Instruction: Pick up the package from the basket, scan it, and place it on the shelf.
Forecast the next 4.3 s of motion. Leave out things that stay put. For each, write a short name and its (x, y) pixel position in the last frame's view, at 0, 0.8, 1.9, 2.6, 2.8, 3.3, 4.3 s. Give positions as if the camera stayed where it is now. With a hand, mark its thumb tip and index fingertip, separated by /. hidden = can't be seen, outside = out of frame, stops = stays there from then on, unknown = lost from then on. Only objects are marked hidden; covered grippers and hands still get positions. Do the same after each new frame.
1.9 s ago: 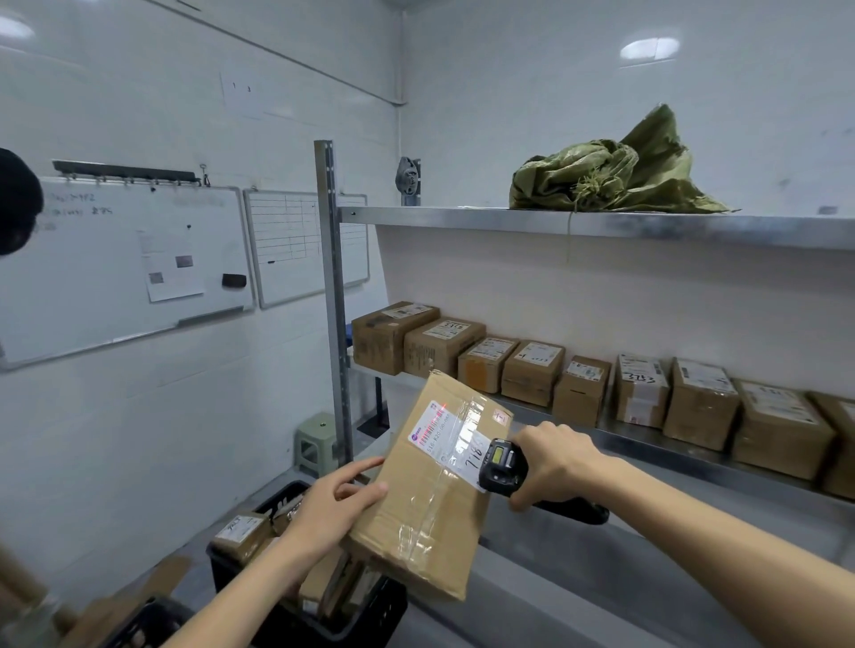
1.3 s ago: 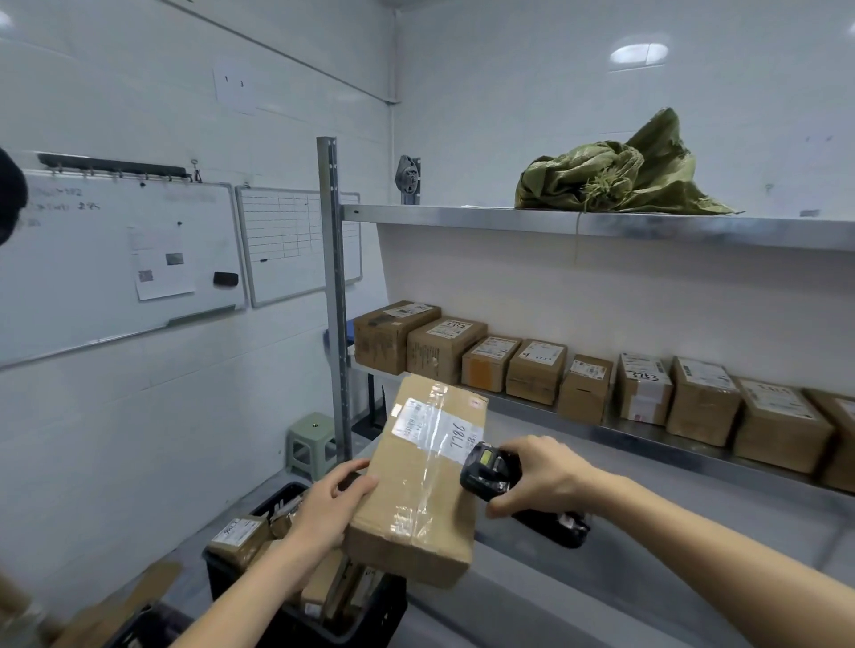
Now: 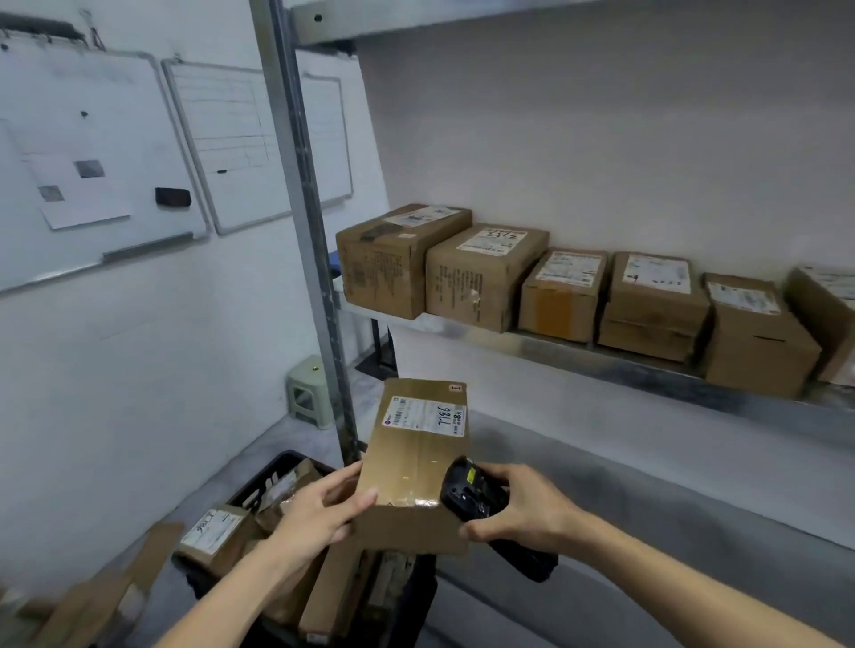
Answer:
black handheld barcode scanner: (494, 516) (422, 481) (417, 470) (378, 600) (386, 599) (409, 603) (428, 574)
large clear-taped cardboard box: (414, 462) (398, 438) (401, 421) stops
narrow cardboard box with two white labels: (334, 591) (334, 591) (334, 591) (334, 591) (343, 578) (339, 581) (393, 495)
left hand: (378, 489)/(368, 456) (362, 454)/(365, 439) (338, 446)/(333, 438) (320, 596)/(308, 576) (335, 611)/(317, 580) (339, 610)/(318, 573) (359, 525)/(360, 495)
right hand: (461, 533)/(461, 494) (401, 493)/(409, 470) (393, 478)/(418, 440) (343, 610)/(373, 560) (348, 610)/(382, 560) (381, 610)/(397, 571) (394, 588)/(409, 533)

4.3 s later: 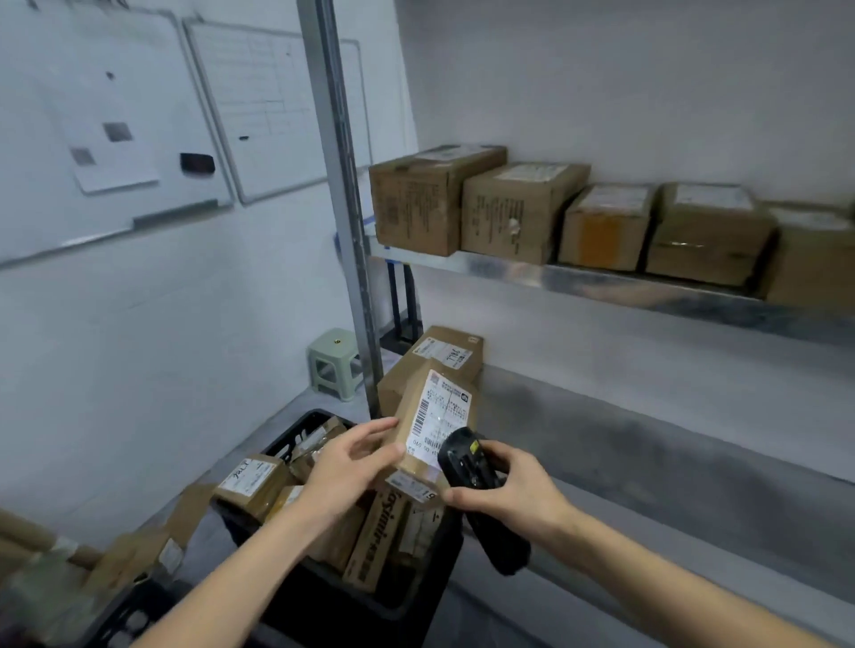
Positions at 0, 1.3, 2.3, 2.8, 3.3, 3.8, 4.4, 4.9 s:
black handheld barcode scanner: (481, 497) outside outside (572, 447) (528, 444) (527, 421) (541, 412) (473, 427)
narrow cardboard box with two white labels: (434, 430) (768, 439) (642, 420) (516, 397) (498, 412) (504, 395) (506, 384) (502, 387)
left hand: (405, 447)/(405, 419) (839, 463)/(851, 401) (618, 420)/(623, 398) (494, 419)/(487, 395) (471, 425)/(474, 410) (476, 407)/(480, 392) (484, 399)/(476, 379) (419, 415)/(419, 409)
right hand: (445, 509)/(458, 457) outside outside/(768, 489) (539, 460)/(535, 414) (508, 454)/(508, 424) (508, 432)/(511, 408) (522, 421)/(524, 393) (447, 436)/(459, 400)

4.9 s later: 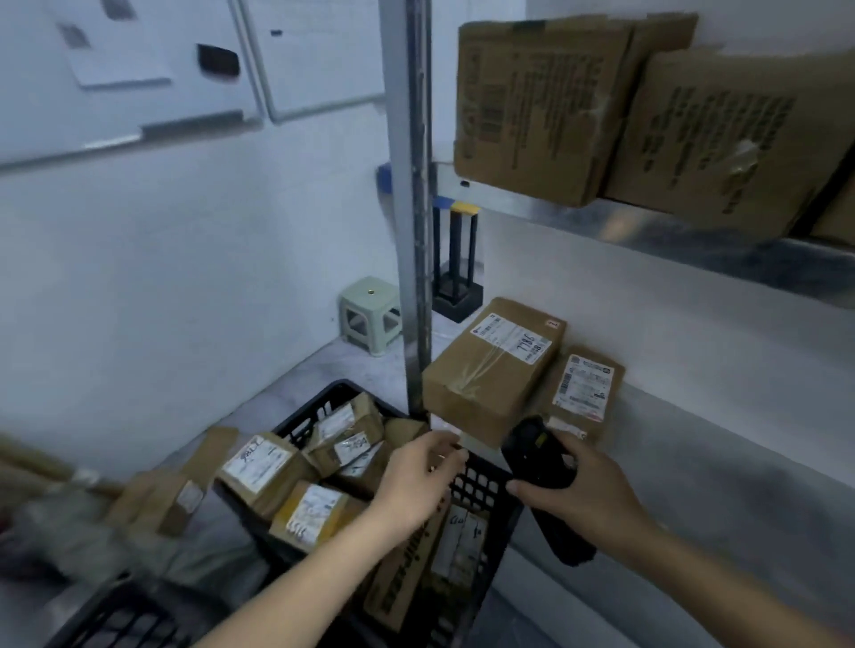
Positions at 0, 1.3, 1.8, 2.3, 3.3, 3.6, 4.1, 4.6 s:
black handheld barcode scanner: (548, 486) (355, 541) (354, 559) (424, 594) hidden hidden hidden hidden
small box with yellow tape: (315, 518) (307, 528) (316, 530) (364, 515) outside hidden hidden hidden
left hand: (463, 446)/(462, 434) (273, 539)/(249, 524) (277, 544)/(262, 529) (312, 528)/(294, 505) unknown
right hand: (506, 491)/(528, 441) (327, 554)/(343, 503) (319, 571)/(342, 514) (379, 599)/(417, 511) unknown

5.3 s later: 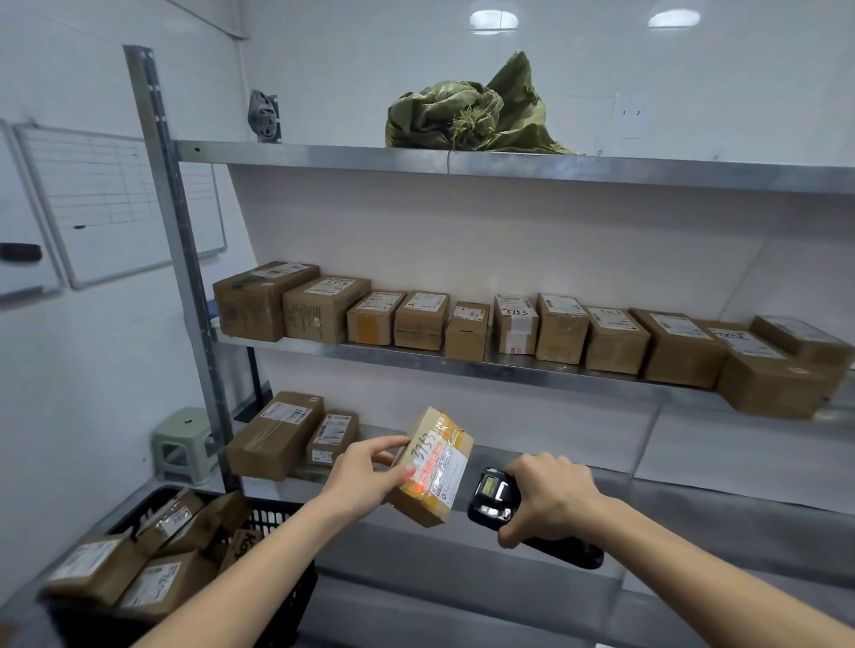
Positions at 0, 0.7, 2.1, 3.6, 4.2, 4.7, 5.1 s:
black handheld barcode scanner: (524, 516) (429, 507) (380, 467) (196, 517) (139, 541) (134, 550) (135, 554)
small box with yellow tape: (430, 466) (385, 465) (365, 445) stops
left hand: (413, 464)/(410, 432) (372, 486)/(366, 459) (348, 463)/(348, 451) (125, 531)/(122, 525) (66, 563)/(29, 573) (61, 575)/(33, 585) (65, 588)/(46, 582)
right hand: (506, 539)/(518, 502) (401, 519)/(396, 471) (365, 476)/(365, 453) (166, 532)/(180, 501) (110, 560)/(120, 544) (107, 566)/(109, 541) (105, 567)/(111, 544)

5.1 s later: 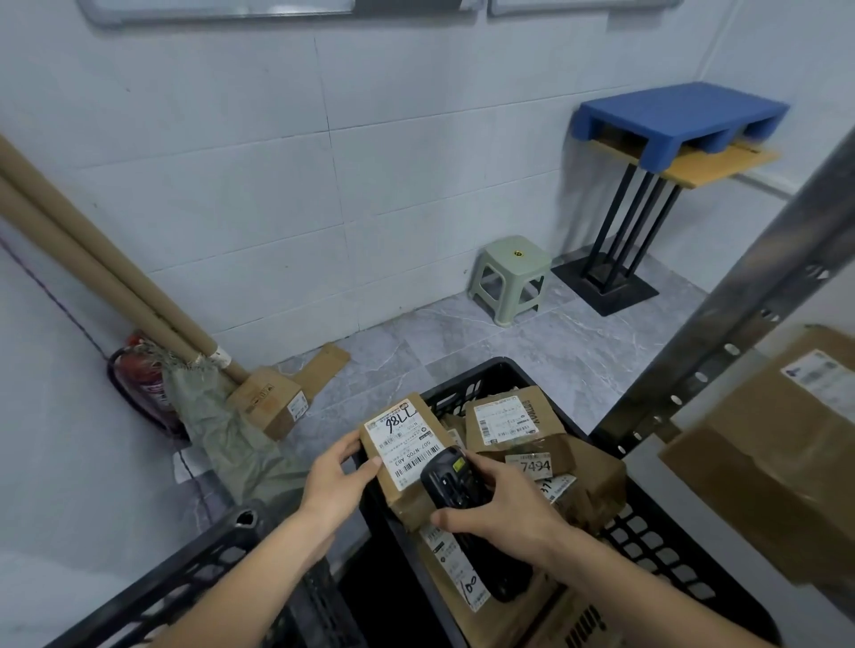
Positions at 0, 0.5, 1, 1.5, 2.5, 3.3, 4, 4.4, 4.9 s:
black handheld barcode scanner: (474, 518) (476, 516) (467, 529) outside hidden hidden hidden hidden hidden
cardboard box marked 2786: (409, 454) (408, 452) (397, 452) (499, 475) hidden hidden hidden hidden hidden
left hand: (377, 465)/(364, 432) (378, 450)/(356, 416) (363, 452)/(339, 413) (426, 441)/(406, 378) unknown
right hand: (431, 521)/(444, 454) (431, 527)/(448, 450) (424, 527)/(440, 462) outside/(611, 492) unknown

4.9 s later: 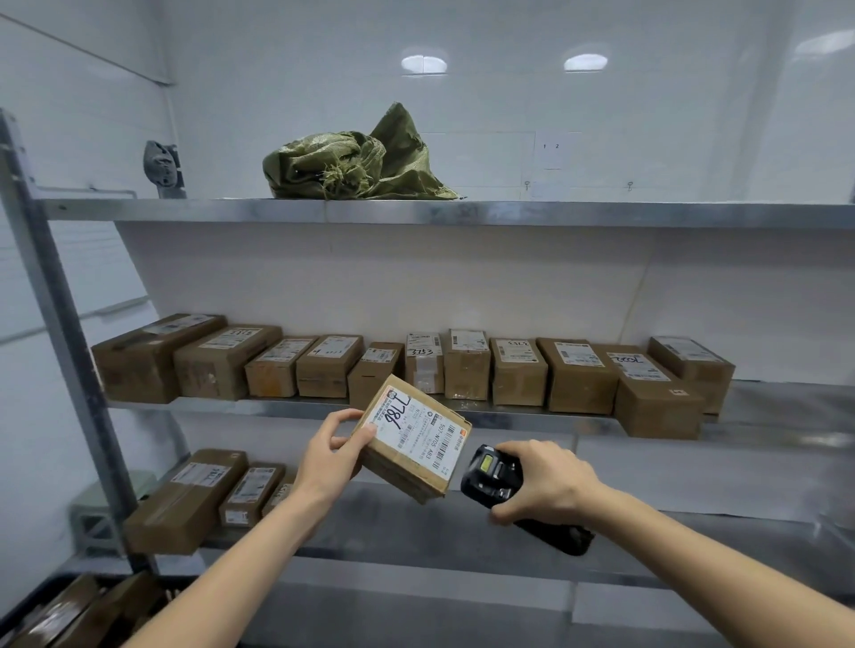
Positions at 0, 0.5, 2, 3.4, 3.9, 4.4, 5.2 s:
black handheld barcode scanner: (521, 498) (461, 534) (345, 533) (315, 527) (156, 607) outside (81, 589)
cardboard box marked 2786: (413, 438) (394, 497) (330, 521) (340, 497) (340, 497) (340, 497) hidden
left hand: (371, 423)/(368, 413) (358, 494)/(353, 493) (313, 528)/(312, 523) (262, 512)/(257, 507) (82, 606)/(81, 608) outside (6, 633)/(17, 637)
right hand: (490, 518)/(496, 476) (431, 544)/(427, 503) (326, 538)/(335, 503) (294, 535)/(309, 501) (117, 617)/(152, 574) outside/(65, 625) (51, 613)/(70, 587)

